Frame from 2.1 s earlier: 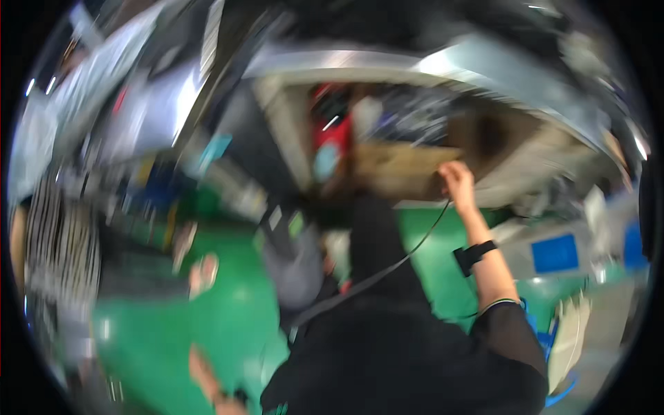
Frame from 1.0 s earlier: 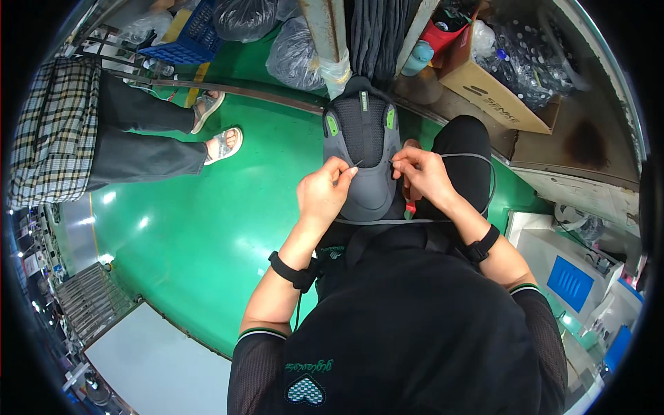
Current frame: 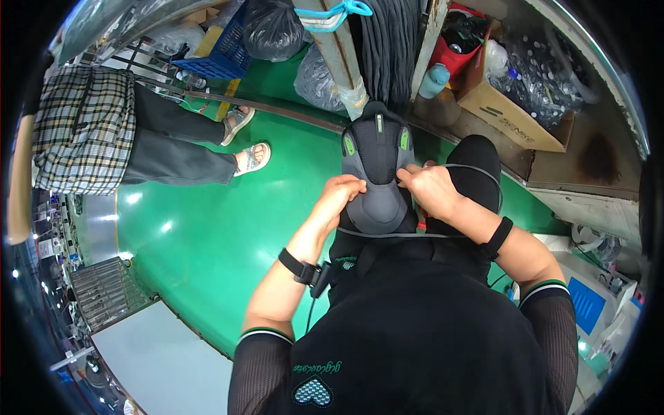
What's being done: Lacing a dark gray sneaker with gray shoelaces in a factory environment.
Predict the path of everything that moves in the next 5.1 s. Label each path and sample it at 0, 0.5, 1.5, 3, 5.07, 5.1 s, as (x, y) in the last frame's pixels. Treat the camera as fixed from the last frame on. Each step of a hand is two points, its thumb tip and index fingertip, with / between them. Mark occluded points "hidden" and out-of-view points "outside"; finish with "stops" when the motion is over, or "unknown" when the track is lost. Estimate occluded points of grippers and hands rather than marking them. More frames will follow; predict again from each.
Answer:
left hand: (363, 184)/(366, 190) (360, 186)/(363, 172) (361, 182)/(360, 167) (359, 168)/(360, 170) (358, 175)/(354, 175) (357, 175)/(353, 174)
right hand: (409, 189)/(405, 180) (400, 176)/(394, 165) (393, 167)/(392, 166) (399, 170)/(400, 170) (379, 163)/(374, 164) (378, 163)/(374, 163)

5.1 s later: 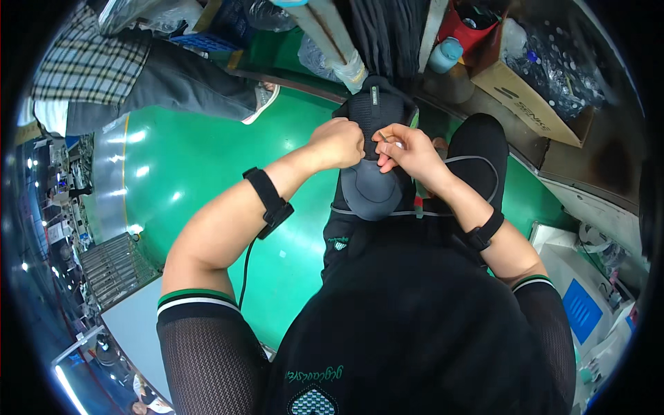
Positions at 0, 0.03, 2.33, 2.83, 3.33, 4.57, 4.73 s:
dark gray sneaker upper: (371, 156) (373, 156) (366, 170) (383, 144) (379, 146) (384, 142) (385, 145)
gray shoelace: (415, 214) (415, 214) hidden hidden (364, 160) (375, 145) (378, 149)
left hand: (359, 153)/(354, 152) (358, 152)/(354, 151) (406, 291)/(440, 294) (390, 224)/(401, 213) (226, 152)/(229, 133) (157, 92)/(165, 82) (238, 118)/(246, 120)

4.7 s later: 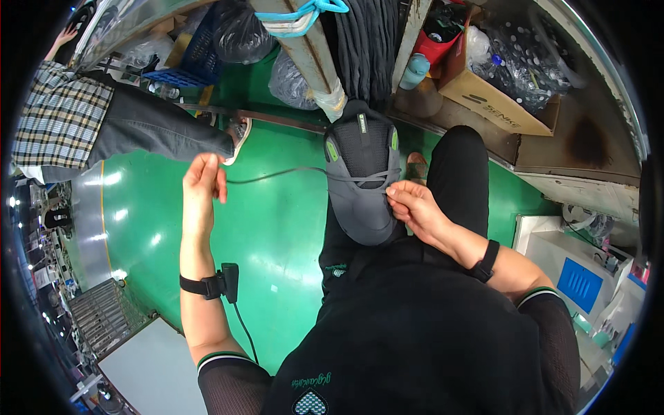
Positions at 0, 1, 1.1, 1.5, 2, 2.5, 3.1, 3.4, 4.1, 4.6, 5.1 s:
gray shoelace: (358, 179) (357, 189) (356, 188) (358, 188) (359, 187) (362, 185) (371, 195) (380, 177) (363, 182) stops
left hand: (214, 163)/(222, 164) (317, 186)/(321, 186) (319, 187)/(320, 185) (324, 193)/(321, 194) (338, 183)/(333, 189) (339, 186)/(329, 177) (342, 142)/(344, 145) (351, 177)/(354, 161) (329, 170)/(327, 172) (325, 183)/(323, 182) (336, 165)/(329, 157)
right hand: (386, 190)/(387, 194) (384, 178)/(385, 181) (383, 181)/(385, 182) (395, 180)/(389, 165) (387, 178)/(387, 170) (381, 172)/(385, 171) (362, 180)/(359, 189) (424, 154)/(408, 133) (395, 169)/(398, 172) (391, 167)/(391, 162) (399, 157)/(393, 149)

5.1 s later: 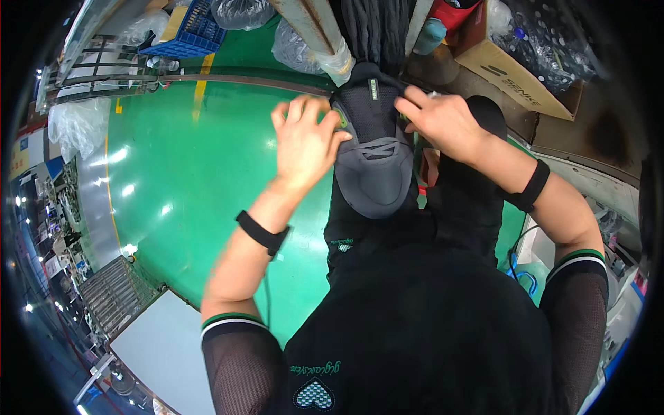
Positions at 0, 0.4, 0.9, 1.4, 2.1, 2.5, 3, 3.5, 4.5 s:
gray shoelace: (376, 149) (376, 150) (398, 147) (394, 146) (390, 149) (389, 145) (378, 145) stops
left hand: (348, 129)/(339, 121) (345, 137)/(342, 132) (361, 125)/(355, 118) (370, 121)/(371, 116) (367, 133)/(370, 123) (379, 110)/(375, 107) (357, 127)/(357, 120) (357, 136)/(354, 128) (205, 154)/(209, 166)
right hand: (416, 123)/(410, 114) (402, 133)/(411, 124) (361, 255)/(372, 248) (413, 158)/(407, 154) (403, 128)/(400, 128) (402, 115)/(402, 113) (395, 120)/(394, 117) (389, 124)/(379, 106) (525, 117)/(520, 109)

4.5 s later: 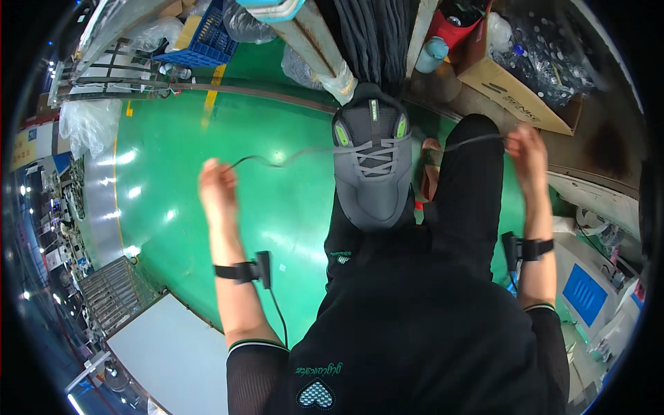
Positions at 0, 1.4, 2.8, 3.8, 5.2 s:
left hand: (214, 164)/(217, 176) (313, 156)/(305, 143) (354, 164)/(341, 172) (358, 166)/(341, 146) (344, 143)/(340, 138)
right hand: (522, 133)/(517, 126) (530, 127)/(520, 117) (537, 156)/(528, 159) (585, 159)/(580, 152) (413, 139)/(405, 128)

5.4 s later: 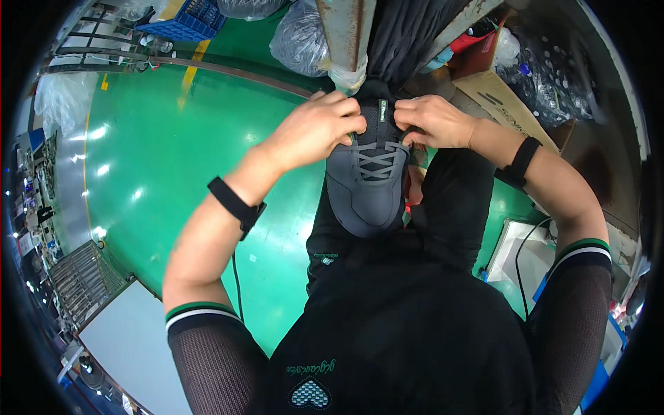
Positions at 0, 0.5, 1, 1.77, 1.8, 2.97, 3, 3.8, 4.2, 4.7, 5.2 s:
dark gray sneaker upper: (369, 163) (370, 161) (372, 163) (359, 150) (359, 150) (370, 158) (370, 159) (372, 162) (364, 166) (374, 163) (373, 157)
gray shoelace: (376, 163) (376, 163) (372, 162) (347, 151) (346, 152) (372, 151) (371, 152) (377, 154) (368, 154) (374, 148) (376, 141)
left hand: (351, 137)/(359, 121) (349, 143)/(345, 138) (360, 121)/(352, 117) (386, 174)/(387, 151) (405, 179)/(406, 156) (253, 145)/(257, 147) (271, 144)/(271, 146) (345, 128)/(339, 131) (356, 135)/(356, 112) (359, 128)/(349, 110) (354, 113)/(354, 107)
right hand: (409, 147)/(409, 127) (390, 132)/(396, 133) (377, 138)/(379, 140) (422, 160)/(419, 167) (424, 158)/(418, 165) (410, 137)/(411, 134) (411, 138)/(411, 133) (401, 129)/(408, 123) (386, 99)/(390, 105) (369, 115)/(366, 110) (396, 107)/(396, 104)

